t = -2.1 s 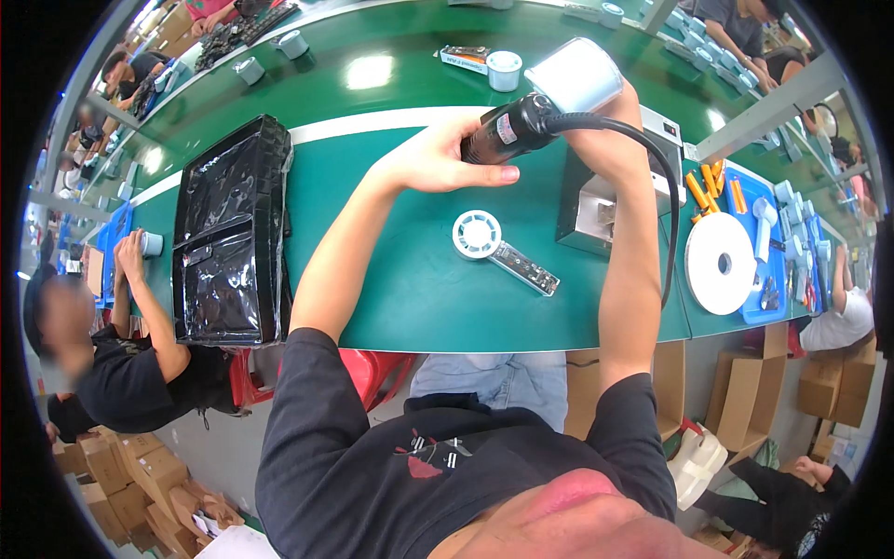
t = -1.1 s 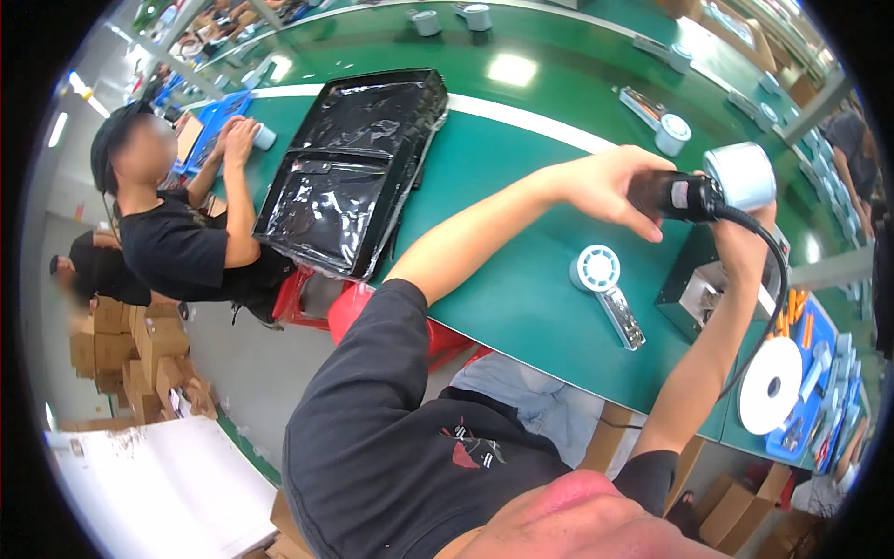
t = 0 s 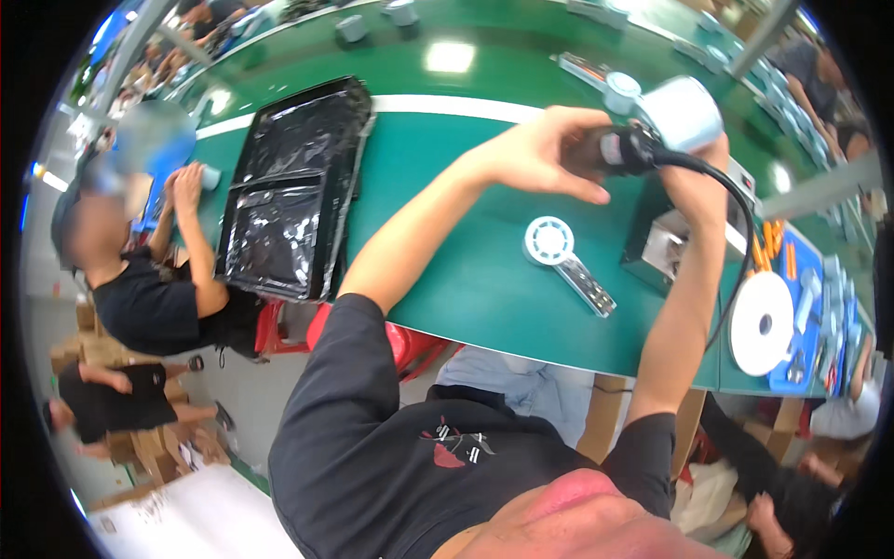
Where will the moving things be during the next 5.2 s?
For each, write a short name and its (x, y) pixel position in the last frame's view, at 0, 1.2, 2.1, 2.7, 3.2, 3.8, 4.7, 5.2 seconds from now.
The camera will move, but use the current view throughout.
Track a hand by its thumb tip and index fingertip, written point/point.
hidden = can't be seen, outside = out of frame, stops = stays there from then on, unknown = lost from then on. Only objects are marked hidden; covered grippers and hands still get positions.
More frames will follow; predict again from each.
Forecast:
black corded electric screwdriver: (606, 151) (602, 152) (625, 180) (615, 194) (610, 172) (589, 143) (745, 128) (756, 161)
light blue handheld fan: (680, 117) (676, 118) (665, 124) (686, 109) (671, 102) (635, 67) (589, 55) (591, 59)
left hand: (599, 201)/(619, 153) (583, 191)/(616, 146) (604, 218)/(625, 179) (609, 233)/(637, 165) (600, 199)/(603, 154) (580, 158)/(592, 121) (550, 59)/(550, 32) (557, 55)/(582, 23)
right hand: (643, 133)/(657, 102) (639, 133)/(652, 100) (626, 131)/(648, 99) (593, 121)/(620, 71) (644, 93)/(677, 64) (617, 159)/(618, 103) (792, 134)/(785, 142) (814, 167)/(801, 168)

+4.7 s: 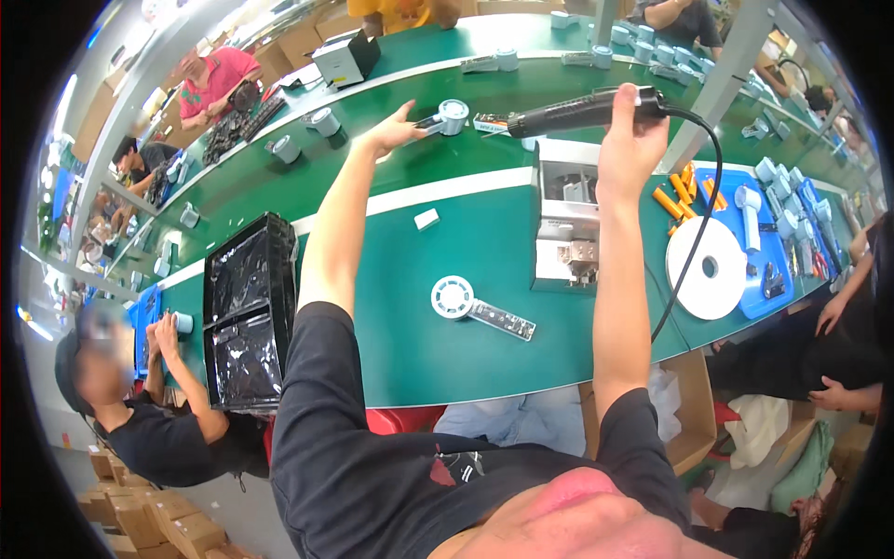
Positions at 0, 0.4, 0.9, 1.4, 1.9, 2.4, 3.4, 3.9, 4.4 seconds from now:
black corded electric screwdriver: (580, 112) (601, 134) (642, 165) (659, 258) (627, 314) (631, 309) (677, 280) (647, 243) (583, 270)
light blue handheld fan: (476, 309) (476, 309) (476, 309) (476, 309) (481, 302) (520, 315) (526, 316) stops
light blue handheld fan: (501, 126) (501, 126) (507, 118) (388, 279) stops
left hand: (424, 133)/(418, 107) (428, 128)/(436, 89) (508, 132)/(519, 93) (391, 277)/(375, 230) (519, 357)/(521, 316) (529, 381)/(540, 349) stops
right hand: (623, 86)/(627, 96) (660, 99)/(652, 109) (729, 129)/(705, 109) (740, 212)/(703, 163) (647, 287)/(677, 244) (650, 286)/(657, 249) (770, 276)/(725, 209) (726, 205)/(682, 170) (666, 237)/(607, 185)

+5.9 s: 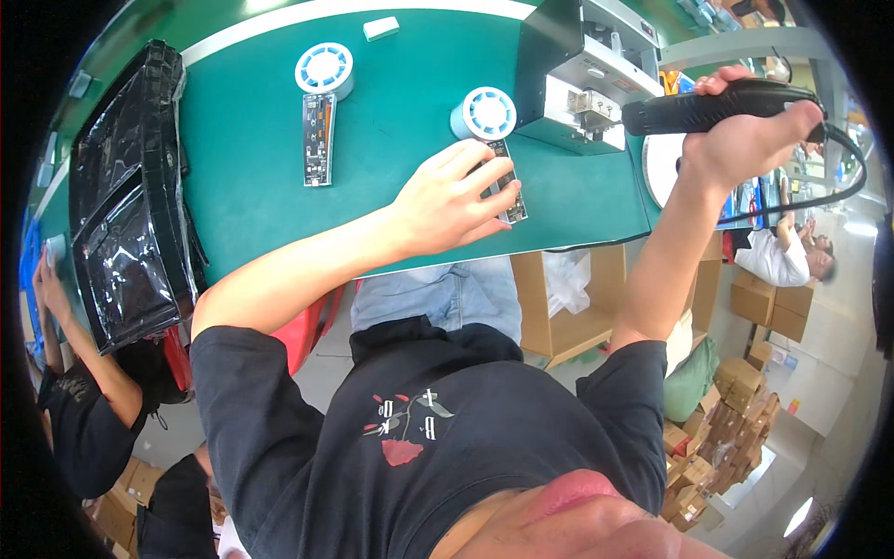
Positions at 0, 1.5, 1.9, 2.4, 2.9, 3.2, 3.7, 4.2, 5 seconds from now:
black corded electric screwdriver: (717, 110) (645, 262) (642, 260) (640, 254) (633, 264) (715, 179) (693, 154) (668, 226) (664, 238)
right hand: (823, 127)/(760, 77) (747, 393)/(734, 208) (735, 396)/(719, 218) (737, 397)/(720, 207) (714, 416)/(702, 214) (838, 260)/(798, 143) (806, 157)/(736, 96) (789, 305)/(746, 175) (766, 337)/(734, 191)

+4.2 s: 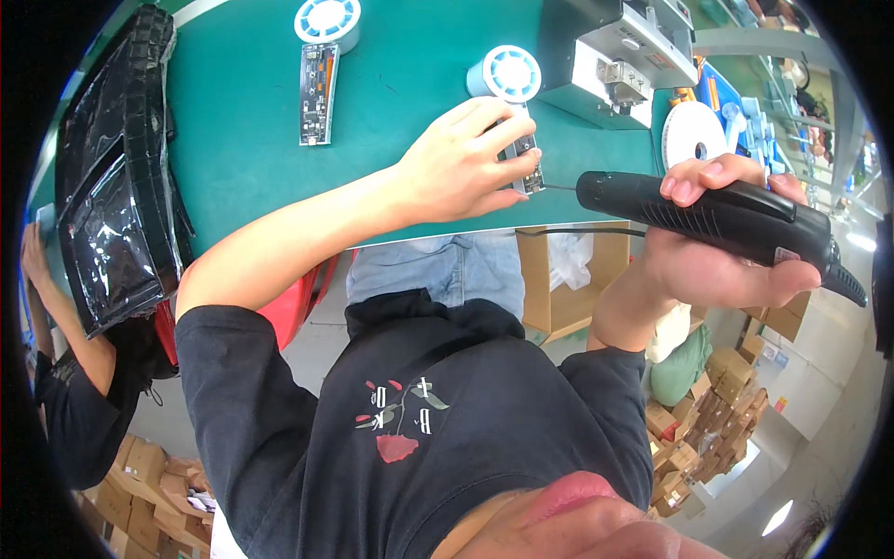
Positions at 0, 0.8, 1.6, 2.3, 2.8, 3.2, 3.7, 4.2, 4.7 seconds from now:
black corded electric screwdriver: (703, 217) (698, 230) (722, 129) (681, 78) (678, 75) (678, 83) (647, 214) (610, 213) (611, 211)
light blue handheld fan: (517, 112) (516, 113) (515, 114) (517, 115) (516, 112) (515, 113) (532, 112) (566, 9) outside
left hand: (511, 193)/(528, 159) (510, 196)/(527, 162) (508, 196)/(526, 157) (510, 196)/(527, 159) (510, 193)/(528, 156) (509, 196)/(527, 158) (526, 195)/(549, 145) (436, 34)/(456, 17) outside
right hand: (813, 318)/(789, 179) (787, 347)/(777, 193) (859, 203)/(786, 83) (837, 173)/(731, 20) (819, 200)/(729, 1) (806, 218)/(722, 4) (645, 174)/(635, 166) (620, 169)/(602, 169) (622, 165)/(603, 167)

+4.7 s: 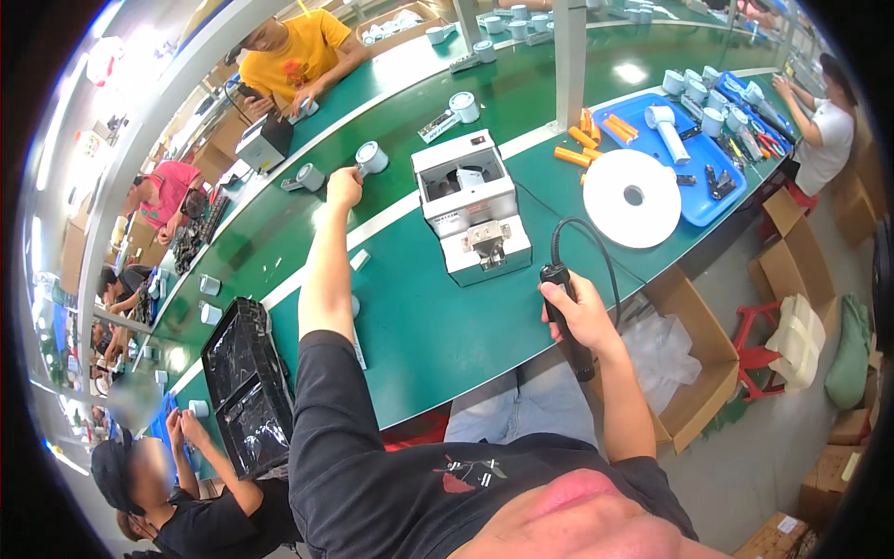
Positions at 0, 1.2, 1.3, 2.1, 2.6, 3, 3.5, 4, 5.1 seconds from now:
black corded electric screwdriver: (567, 321) (577, 317) (580, 316) (578, 318) (578, 319) (578, 319) (580, 213) (490, 180) (368, 233)
light blue handheld fan: (365, 164) (354, 182) (354, 182) hidden hidden hidden hidden hidden hidden
light blue handheld fan: (356, 328) (425, 287) stops
left hand: (355, 186)/(359, 183) (433, 267)/(416, 242) (435, 271)/(414, 244) (473, 323)/(463, 296) (453, 334)/(450, 312) (457, 336)/(448, 312) (459, 332)/(448, 308) stops
right hand: (542, 284)/(543, 293) (570, 274)/(558, 280) (572, 273)/(560, 280) (576, 274)/(564, 280) (575, 275)/(563, 282) (576, 274)/(564, 281) (640, 132)/(580, 129) (467, 100)/(484, 111) (333, 184)/(361, 198)

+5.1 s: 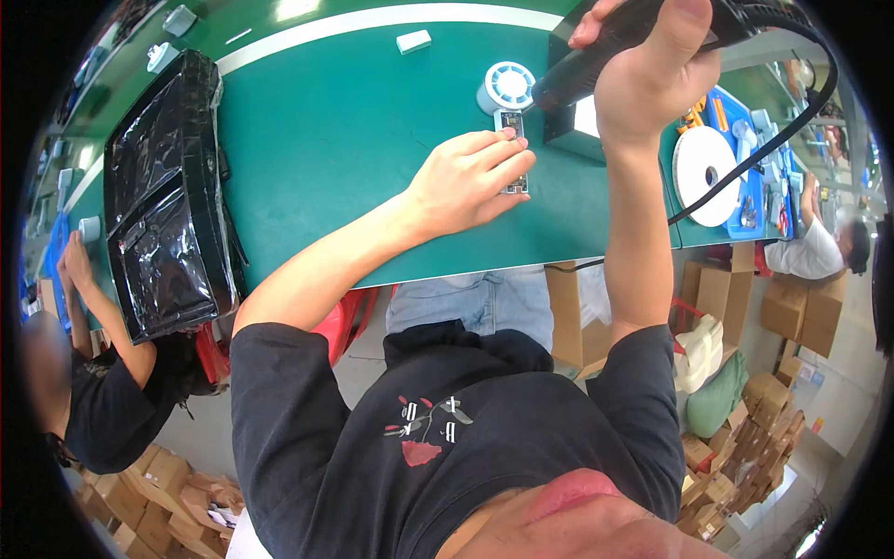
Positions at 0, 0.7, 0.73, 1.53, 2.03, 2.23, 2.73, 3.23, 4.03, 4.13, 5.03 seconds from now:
black corded electric screwdriver: (629, 42) (757, 110) (757, 111) (663, 161) (655, 165) (655, 174) (644, 188) (635, 197) (739, 134) (726, 151) (680, 164)
right hand: outside (835, 98)/(789, 72) (831, 96)/(786, 72) (794, 173)/(702, 77) (787, 193)/(696, 81) (764, 201)/(687, 92) (751, 277)/(682, 90) (727, 342)/(671, 108) (827, 122)/(786, 91) (827, 145)/(776, 97) (781, 167)/(729, 98)

